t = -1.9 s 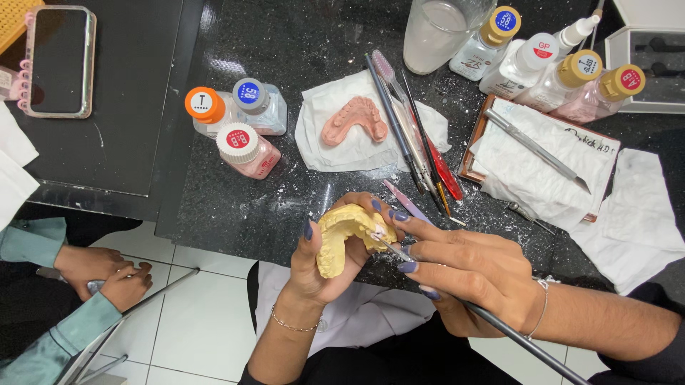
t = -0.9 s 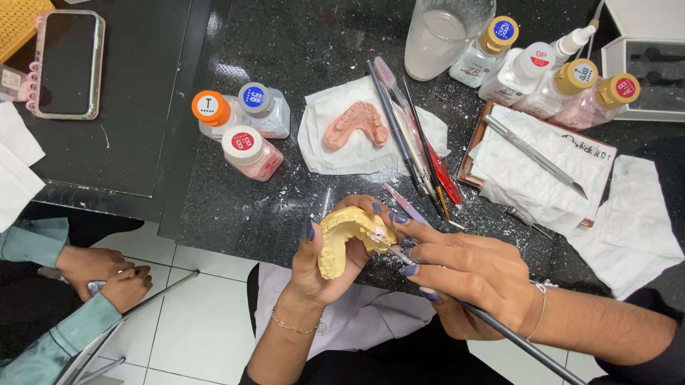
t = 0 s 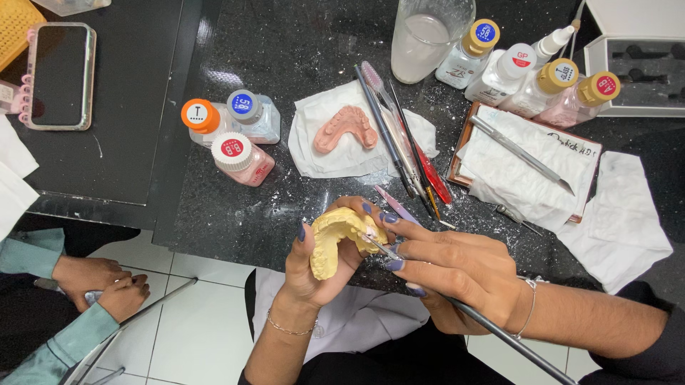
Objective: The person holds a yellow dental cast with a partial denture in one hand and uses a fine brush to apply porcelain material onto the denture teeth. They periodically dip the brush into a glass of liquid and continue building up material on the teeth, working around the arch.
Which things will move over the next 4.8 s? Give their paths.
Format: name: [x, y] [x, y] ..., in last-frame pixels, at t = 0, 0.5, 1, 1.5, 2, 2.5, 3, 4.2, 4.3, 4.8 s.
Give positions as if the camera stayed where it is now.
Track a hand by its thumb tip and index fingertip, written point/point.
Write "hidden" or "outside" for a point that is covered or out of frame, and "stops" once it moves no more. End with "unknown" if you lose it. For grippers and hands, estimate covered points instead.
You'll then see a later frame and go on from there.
yellow dental cast: [339, 230] [339, 230] [340, 228] [339, 229] [340, 227] [349, 225] stops
fine brush with long dark handle: [478, 319] [476, 316] [482, 314] [480, 316] [481, 300] [471, 294] [474, 298] [468, 301] [468, 301] [461, 301]
left hand: [299, 228]/[361, 212] [299, 227]/[362, 210] [301, 225]/[363, 208] [299, 226]/[363, 210] [302, 225]/[359, 204] [324, 239]/[350, 183] [336, 238]/[350, 183] [339, 241]/[351, 188] stops
right hand: [412, 272]/[407, 261] [414, 274]/[407, 264] [417, 272]/[411, 262] [417, 275]/[412, 266] [424, 261]/[417, 254] [409, 246]/[409, 236] [412, 252]/[410, 236] [411, 252]/[404, 241] stops

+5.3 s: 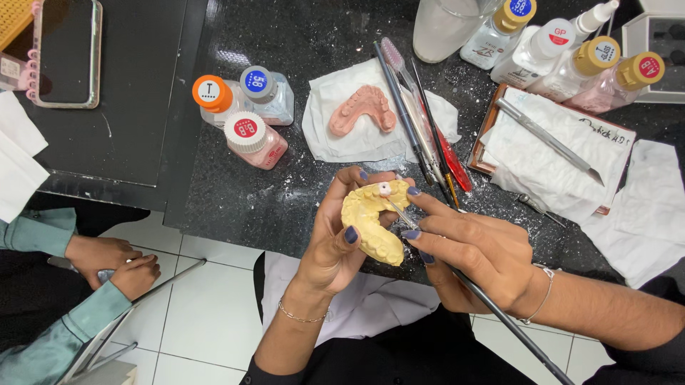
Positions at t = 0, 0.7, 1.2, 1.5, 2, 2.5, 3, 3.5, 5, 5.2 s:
fine brush with long dark handle: [482, 296] [483, 295] [474, 287] [474, 288] [476, 292] [484, 285] [469, 291] [472, 293] [463, 288] [464, 290]

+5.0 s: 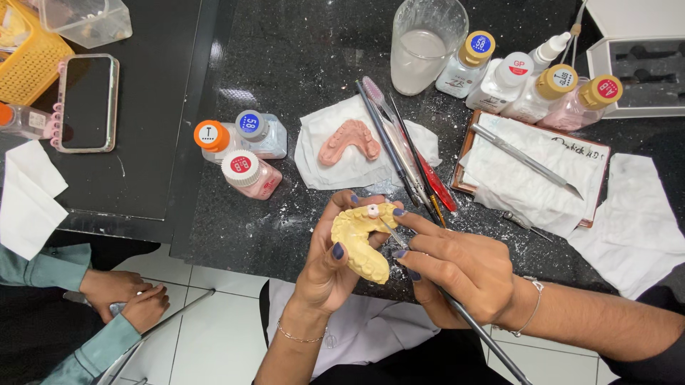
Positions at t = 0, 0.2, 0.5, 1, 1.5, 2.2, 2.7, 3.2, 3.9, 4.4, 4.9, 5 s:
yellow dental cast: [356, 235] [356, 238] [357, 236] [351, 236] [354, 237] [360, 235] [358, 236] [357, 238] [356, 239] [357, 239] [343, 231] [343, 232]
fine brush with long dark handle: [458, 307] [459, 308] [458, 308] [450, 318] [452, 319] [454, 310] [454, 314] [450, 315] [446, 315] [456, 317] [487, 308] [482, 316]
left hand: [340, 247]/[357, 199] [339, 250]/[358, 199] [341, 249]/[358, 201] [335, 248]/[351, 200] [340, 251]/[354, 200] [346, 248]/[358, 199] [346, 250]/[358, 201] [344, 253]/[357, 203] [343, 255]/[358, 201] [347, 254]/[358, 199] [311, 231]/[348, 187] [309, 236]/[347, 187]
right hand: [422, 262]/[410, 252] [422, 261]/[410, 253] [421, 261]/[409, 253] [416, 266]/[403, 258] [420, 267]/[406, 259] [423, 264]/[408, 254] [422, 266]/[406, 256] [420, 267]/[405, 255] [420, 270]/[406, 258] [426, 266]/[412, 257] [429, 271]/[419, 245] [426, 276]/[414, 252]

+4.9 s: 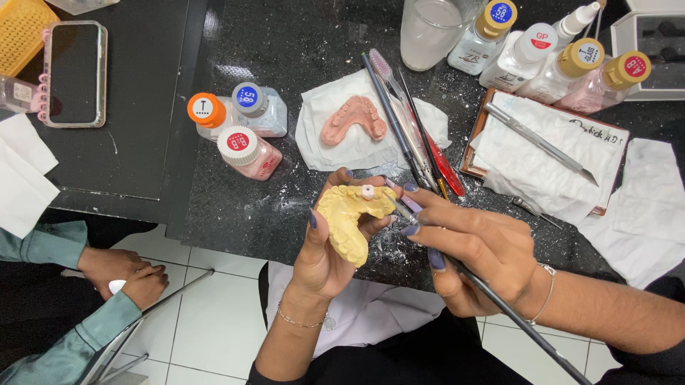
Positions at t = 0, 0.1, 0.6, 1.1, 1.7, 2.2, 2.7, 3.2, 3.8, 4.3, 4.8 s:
fine brush with long dark handle: [492, 295] [486, 303] [483, 305] [506, 262] [474, 302] [462, 307] stops
left hand: [312, 214]/[350, 169] [310, 218]/[350, 169] [319, 222]/[355, 175] [293, 190]/[352, 167] [294, 195]/[351, 167] [296, 202]/[351, 171] stops
right hand: [433, 256]/[423, 230] [429, 261]/[418, 237] [428, 254]/[413, 239] [444, 225]/[450, 209] [428, 263]/[415, 250] [421, 266]/[402, 252] [419, 266]/[397, 254] [419, 271]/[400, 256] [420, 268]/[404, 254] [419, 267]/[400, 257] [416, 267]/[398, 255]

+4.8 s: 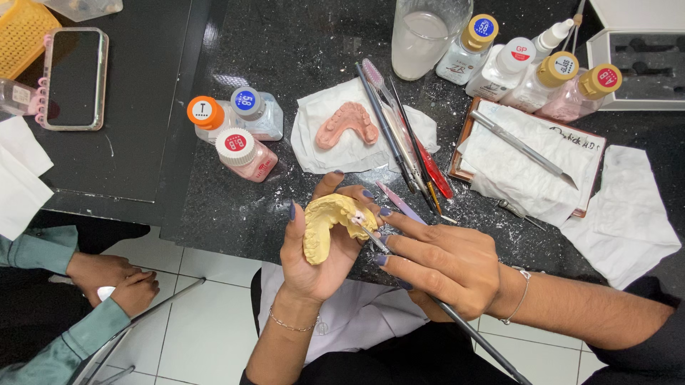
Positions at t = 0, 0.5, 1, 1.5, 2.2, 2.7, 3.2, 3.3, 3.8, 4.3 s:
yellow dental cast: [333, 218] [333, 218] [324, 217] [319, 218] stops
fine brush with long dark handle: [447, 309] [446, 309] [451, 318] [448, 320] [439, 315] [433, 314] [431, 313] [431, 311] [439, 318] [445, 324]
left hand: [288, 206]/[338, 177] [290, 205]/[339, 178] [282, 203]/[327, 181] [277, 205]/[323, 183] [277, 207]/[321, 189] [280, 206]/[327, 190] [280, 205]/[324, 192] stops
right hand: [408, 270]/[389, 256] [406, 270]/[389, 255] [417, 304]/[413, 276] [405, 286]/[405, 265] [397, 281]/[397, 263] [399, 275]/[401, 262] [395, 273]/[400, 260] [393, 271]/[399, 258] [403, 286]/[400, 272] [403, 302]/[406, 281]

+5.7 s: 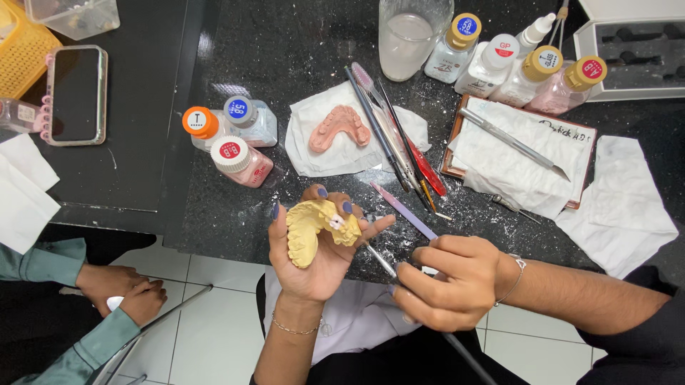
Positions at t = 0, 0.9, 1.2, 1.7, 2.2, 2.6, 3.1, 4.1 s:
yellow dental cast: [316, 222] [315, 225] [316, 228] [318, 224] [320, 219] [321, 220] [326, 214] [328, 215]
fine brush with long dark handle: [436, 322] [444, 314] [472, 328] [500, 360] [608, 161] [581, 76] [545, 44] [491, 17]
left hand: [277, 208]/[317, 197] [279, 205]/[321, 201] [280, 208]/[320, 207] [282, 205]/[321, 202] [285, 200]/[323, 198] [287, 203]/[325, 201] [292, 197]/[331, 191] [294, 193]/[336, 192]
right hand: [397, 293]/[399, 277] [400, 271]/[396, 265] [437, 337]/[433, 297] [474, 354]/[479, 316] [560, 151]/[586, 138] [535, 80]/[574, 65] [519, 47]/[545, 36] [489, 27]/[480, 16]

